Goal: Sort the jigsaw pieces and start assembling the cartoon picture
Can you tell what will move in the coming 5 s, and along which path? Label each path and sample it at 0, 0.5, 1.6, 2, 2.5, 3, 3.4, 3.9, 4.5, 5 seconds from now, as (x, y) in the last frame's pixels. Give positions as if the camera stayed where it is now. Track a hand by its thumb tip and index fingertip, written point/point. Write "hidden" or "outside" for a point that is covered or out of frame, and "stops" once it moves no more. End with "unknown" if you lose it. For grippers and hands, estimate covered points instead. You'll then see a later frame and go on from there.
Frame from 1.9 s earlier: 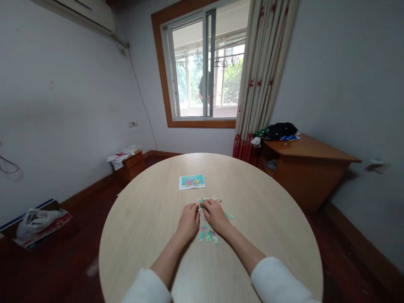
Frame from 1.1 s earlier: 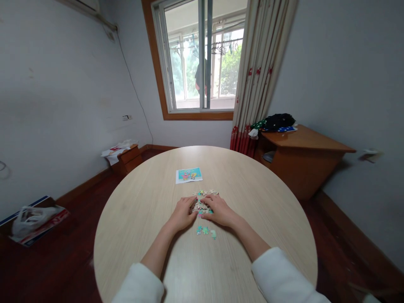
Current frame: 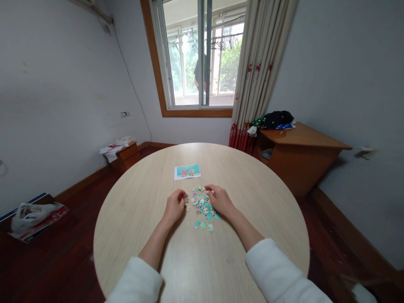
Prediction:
pile of jigsaw pieces: (203, 204) (198, 202) (200, 205) (199, 204) (197, 202) (196, 201) (197, 200) (196, 201) (192, 202) (200, 200)
left hand: (183, 199)/(187, 198) (193, 208)/(193, 192) (185, 204)/(191, 195) (195, 212)/(198, 200) (189, 206)/(193, 205) (180, 198)/(185, 197) (192, 209)/(194, 198) (188, 205)/(190, 205) (184, 198)/(182, 197) (182, 197)/(183, 194)
right hand: (208, 192)/(203, 187) (199, 204)/(196, 200) (209, 212)/(202, 203) (202, 197)/(198, 196) (201, 216)/(196, 201) (206, 194)/(201, 193) (199, 208)/(197, 192) (203, 200)/(200, 198) (198, 212)/(193, 204) (193, 222)/(187, 207)

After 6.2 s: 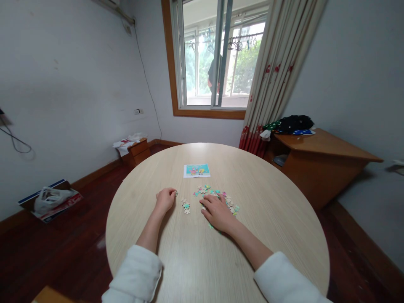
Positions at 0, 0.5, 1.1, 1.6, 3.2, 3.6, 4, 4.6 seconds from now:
pale blue jigsaw piece: hidden hidden (181, 193) (167, 192) (164, 194) stops
green jigsaw piece: hidden hidden (195, 212) hidden (181, 216) stops
pink and yellow jigsaw piece: hidden hidden hidden hidden (194, 205) (192, 205) (187, 201) hidden
left hand: (175, 192)/(177, 193) (180, 195)/(183, 192) (180, 193)/(182, 193) (164, 192)/(166, 191) (189, 201)/(190, 198) (192, 205)/(192, 204) (182, 195)/(181, 196) (178, 194)/(179, 193)
right hand: (203, 210)/(199, 204) (186, 219)/(181, 210) (198, 210)/(193, 212) (193, 212)/(188, 213) (198, 211)/(195, 211) (198, 213)/(195, 212) (197, 207)/(194, 210) (190, 207)/(187, 209)

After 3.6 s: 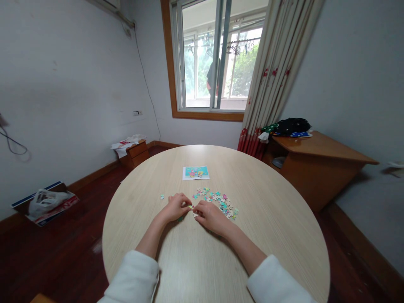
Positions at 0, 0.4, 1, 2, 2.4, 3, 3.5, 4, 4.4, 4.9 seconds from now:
turquoise jigsaw piece: hidden hidden hidden hidden hidden hidden (206, 199) (193, 202) (190, 204) (188, 203)
left hand: (191, 208)/(191, 207) (181, 197)/(180, 198) (176, 197)/(177, 196) (183, 201)/(180, 203) (184, 200)/(185, 201) (182, 197)/(185, 201) (192, 200)/(193, 198) (192, 201)/(195, 203) (190, 204)/(191, 206) (188, 202)/(194, 203)
right hand: (197, 217)/(193, 215) (196, 210)/(193, 212) (189, 210)/(186, 212) (194, 214)/(196, 216) (192, 217)/(194, 218) (208, 202)/(207, 201) (207, 198)/(204, 197) (204, 202)/(202, 202) (204, 206)/(204, 206) (205, 205)/(198, 202)

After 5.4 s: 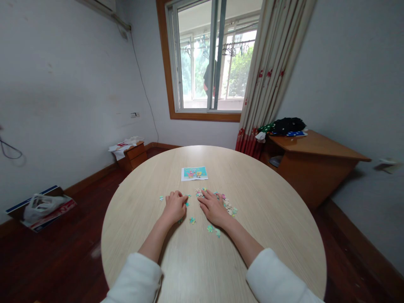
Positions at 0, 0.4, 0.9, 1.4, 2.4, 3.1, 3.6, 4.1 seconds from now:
left hand: (183, 203)/(188, 200) (180, 200)/(184, 195) (178, 199)/(179, 195) (179, 198)/(181, 195) (187, 206)/(194, 206) (183, 201)/(188, 201) (179, 197)/(183, 197) (179, 197)/(184, 198)
right hand: (202, 204)/(197, 201) (203, 200)/(198, 197) (194, 210)/(190, 213) (194, 209)/(190, 210) (203, 200)/(199, 198) (202, 200)/(197, 197) (193, 208)/(192, 211) (193, 210)/(192, 210)

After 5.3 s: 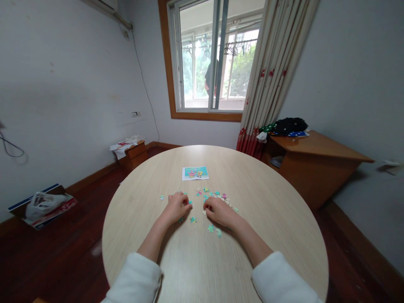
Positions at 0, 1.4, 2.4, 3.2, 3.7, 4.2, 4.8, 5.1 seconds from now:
teal jigsaw piece: (205, 210) (201, 208) (170, 210) stops
left hand: (191, 205)/(188, 207) (196, 205)/(195, 208) (170, 210)/(164, 212) (173, 199)/(168, 202) (177, 199)/(172, 203) (177, 199)/(172, 203) (177, 198)/(171, 202) (175, 195)/(171, 199)
right hand: (209, 210)/(204, 212) (203, 209)/(200, 210) (211, 198)/(209, 198) (212, 200)/(210, 201) (197, 218)/(196, 219) (199, 212)/(197, 215) (222, 197)/(220, 198) (222, 196)/(221, 198)

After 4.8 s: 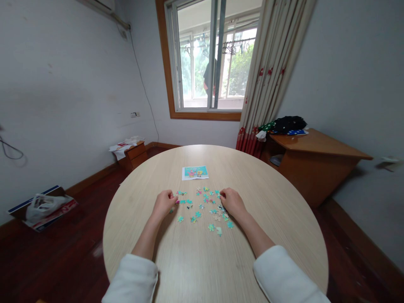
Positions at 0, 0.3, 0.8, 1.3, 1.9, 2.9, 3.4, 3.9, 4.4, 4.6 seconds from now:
pale yellow-green jigsaw piece: (220, 194) (219, 194) (211, 190) (191, 203) (179, 206) hidden hidden hidden hidden hidden
left hand: (177, 198)/(171, 201) (174, 195)/(170, 199) (181, 189)/(180, 195) (193, 200)/(189, 208) (182, 209)/(176, 211) (180, 210)/(172, 210) (182, 199)/(174, 205) (189, 190)/(185, 202) (172, 187)/(171, 187) (166, 193)/(164, 191)
right hand: (222, 196)/(220, 197) (222, 196)/(221, 197) (212, 190)/(212, 194) (195, 205)/(192, 205) (206, 199)/(203, 192) (207, 197)/(205, 192) (209, 195)/(208, 188) (190, 212)/(183, 201) (197, 197)/(195, 189) (196, 197)/(195, 192)

